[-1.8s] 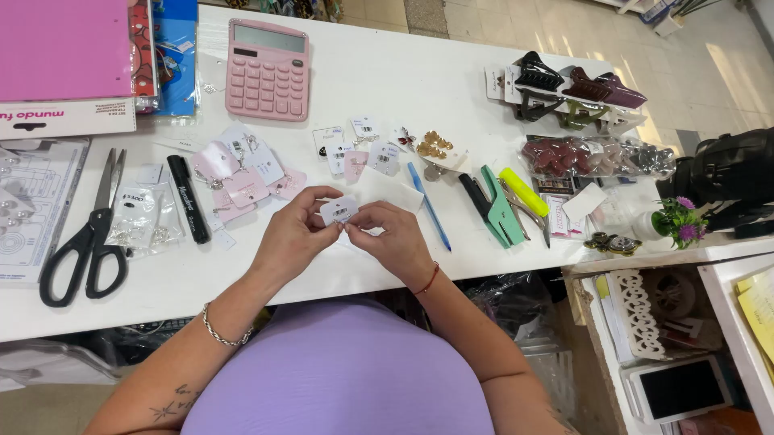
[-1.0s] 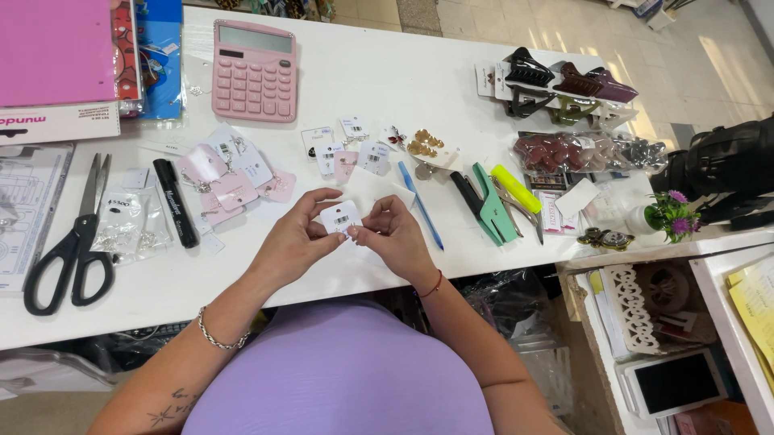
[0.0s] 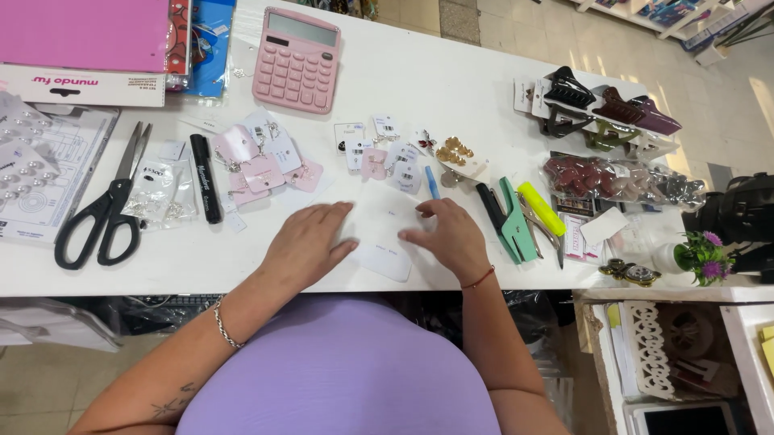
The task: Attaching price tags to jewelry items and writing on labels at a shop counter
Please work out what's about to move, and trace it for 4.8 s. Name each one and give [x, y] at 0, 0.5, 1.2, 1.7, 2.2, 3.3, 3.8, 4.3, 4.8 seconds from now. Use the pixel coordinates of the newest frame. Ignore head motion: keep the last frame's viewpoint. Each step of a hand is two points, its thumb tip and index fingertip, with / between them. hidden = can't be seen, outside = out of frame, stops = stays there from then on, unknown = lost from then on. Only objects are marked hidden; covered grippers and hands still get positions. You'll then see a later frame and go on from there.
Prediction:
white label sheet: [383, 230] [388, 218] [382, 206] [379, 202] [339, 212] stops
white earring card with dangling earrings: [284, 155] [284, 155] [284, 155] [284, 155] [284, 155] [273, 148] [300, 179] [325, 198] [346, 195]
pink and white card with dangling earrings: [262, 173] [262, 173] [262, 173] [262, 173] [262, 173] [243, 173] [252, 227] stops
left hand: [352, 243]/[351, 205] [375, 238]/[348, 192] [372, 244]/[357, 200] [364, 237]/[355, 185] [346, 232]/[363, 217] [225, 192]/[238, 173] [289, 206]/[293, 174] [313, 201]/[322, 190] [334, 209]/[341, 193]
right hand: [400, 234]/[420, 211] [393, 246]/[420, 217] [382, 243]/[383, 232] [382, 233]/[385, 227] [357, 223]/[356, 216] [287, 153]/[298, 122] [316, 182]/[332, 142] [337, 189]/[357, 153] [352, 203]/[357, 199]

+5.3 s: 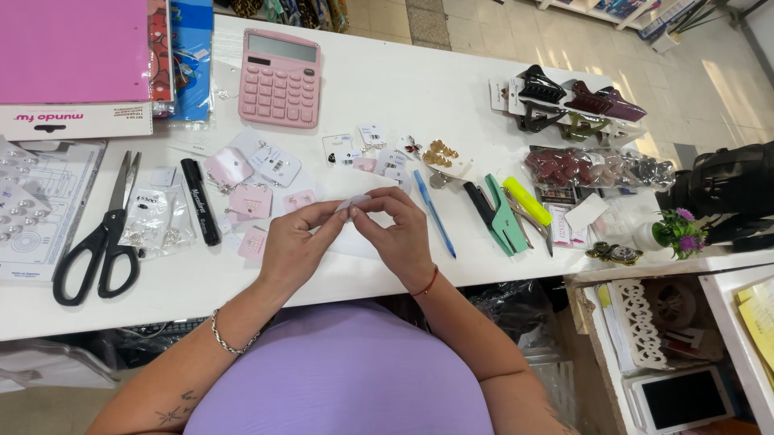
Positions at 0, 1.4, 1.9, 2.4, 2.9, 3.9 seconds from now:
white label sheet: [353, 234] [367, 214] [365, 204] [365, 205] [350, 202] [366, 232]
white earring card with dangling earrings: [352, 204] [301, 198] stops
left hand: [350, 211]/[351, 202] [332, 242]/[329, 227] [368, 245]/[367, 228] [360, 230]/[365, 229] [348, 234]/[324, 196] [311, 236]/[334, 227]
right hand: [352, 212]/[359, 206] [372, 218]/[393, 198] [399, 201]/[418, 208] [371, 228]/[375, 219] [388, 216]/[387, 216] [342, 233]/[341, 226]

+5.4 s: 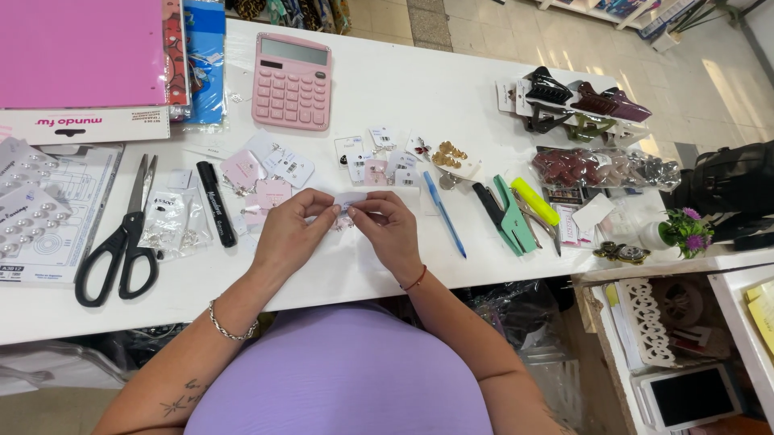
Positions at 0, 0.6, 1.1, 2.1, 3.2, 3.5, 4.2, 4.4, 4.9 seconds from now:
white earring card with dangling earrings: [351, 201] [357, 198] [365, 201] [434, 162] stops
pink and white earring card: hidden hidden [327, 217] [327, 217] [342, 212] [364, 230] [371, 232] [370, 229] [368, 224]
blue ballpoint pen: [445, 214] [445, 214] [445, 214] [445, 214] [502, 207] [493, 260] [451, 254] [448, 247] [451, 234]
left hand: [335, 208]/[336, 203] [351, 209]/[341, 201] [358, 211]/[353, 205] [405, 237]/[405, 217] [333, 220]/[337, 208] [353, 230]/[359, 218] [381, 232]/[379, 223] [379, 229]/[376, 220] [376, 224]/[374, 218]
right hand: [351, 211]/[357, 206] [355, 210]/[361, 203] [359, 210]/[367, 205] [445, 165]/[447, 154] [447, 223]/[449, 217] [418, 223]/[407, 217] [382, 236]/[391, 223] [382, 231]/[393, 223] [382, 223]/[403, 225]

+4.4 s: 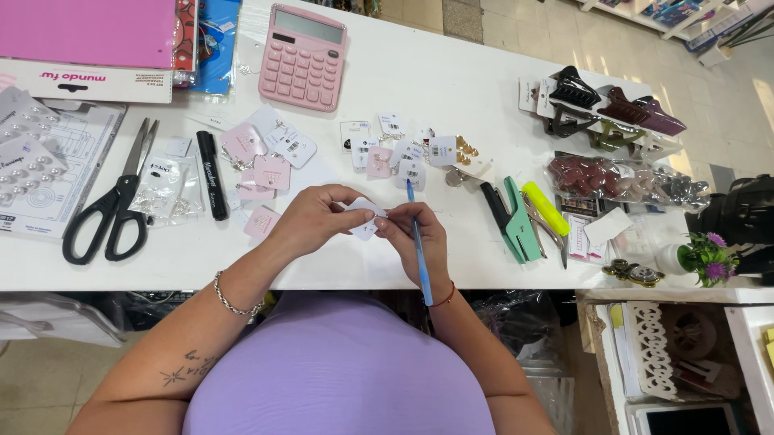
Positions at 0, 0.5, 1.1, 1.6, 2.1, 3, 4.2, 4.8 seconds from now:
white label sheet: [392, 250] [392, 250] [392, 250] [391, 242] [408, 241] [415, 228] stops
pink and white earring card: [365, 217] [365, 212] [366, 205] [337, 196] [333, 196] stops
blue ballpoint pen: [420, 242] [421, 236] [415, 240] [415, 238] [475, 241] [490, 225] stops
left hand: [372, 218]/[372, 209] [370, 212]/[369, 206] [364, 220]/[363, 201] [335, 206]/[334, 180] [360, 216]/[362, 199] [406, 272]/[417, 240] stops
right hand: [377, 221]/[390, 214] [378, 212]/[400, 217] [374, 219]/[397, 220] [388, 230]/[409, 216] [468, 214]/[456, 192] [442, 227]/[442, 224] stops

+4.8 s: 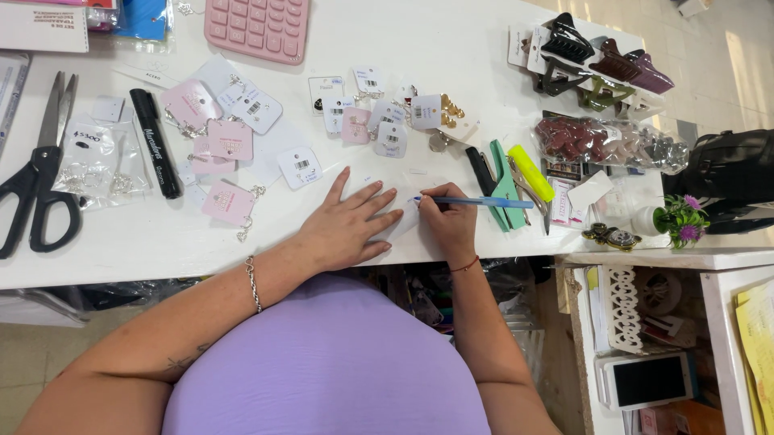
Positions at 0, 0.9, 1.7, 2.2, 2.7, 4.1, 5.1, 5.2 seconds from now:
pink and white card with dangling earrings: [227, 202] [227, 202] [227, 202] [227, 202] [227, 202] [227, 202] [242, 192] [254, 200]
blue ballpoint pen: [473, 201] [497, 208] [517, 212] [474, 206] [473, 209] [478, 207] [456, 218] [456, 218]
left hand: [388, 247]/[399, 214] [390, 245]/[393, 198] [391, 242]/[391, 190] [386, 239]/[394, 211] [387, 239]/[395, 210] [386, 239]/[394, 209] [242, 206]/[249, 198] [249, 205]/[266, 194]
right hand: [427, 197]/[424, 194] [451, 189]/[449, 183] [488, 187]/[486, 182] [426, 205]/[426, 203] [426, 206]/[425, 202] [433, 199]/[432, 197] [404, 194]/[406, 189] [405, 195]/[408, 189]

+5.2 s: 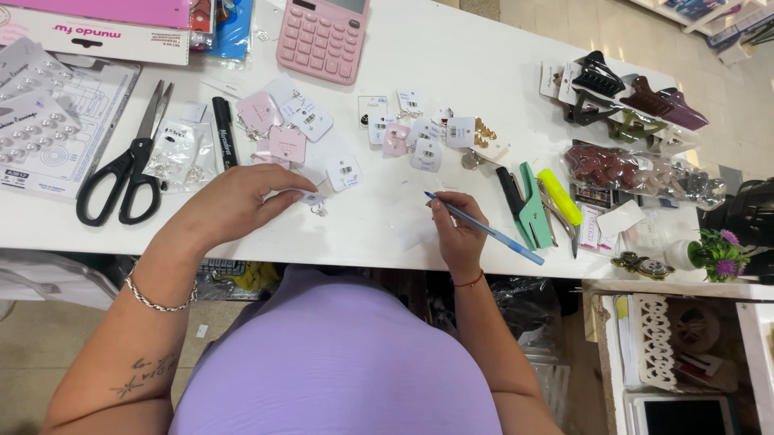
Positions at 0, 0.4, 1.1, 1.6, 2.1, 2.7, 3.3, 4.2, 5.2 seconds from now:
pink and white card with dangling earrings: [304, 192] [328, 200] [322, 184] stops
blue ballpoint pen: [484, 227] [495, 233] [521, 226] [497, 222] [481, 226] [483, 228] [481, 230] [499, 221] [492, 224]
left hand: [300, 195]/[315, 188] [310, 199]/[334, 169] [398, 211]/[409, 194] [408, 241]/[411, 194] stops
right hand: [437, 202]/[439, 198] [448, 206]/[451, 201] [482, 201]/[480, 195] [449, 215]/[448, 212] [434, 222]/[435, 219] [436, 221]/[436, 219] [436, 221]/[436, 218] [453, 216]/[451, 213] [446, 215]/[445, 213]

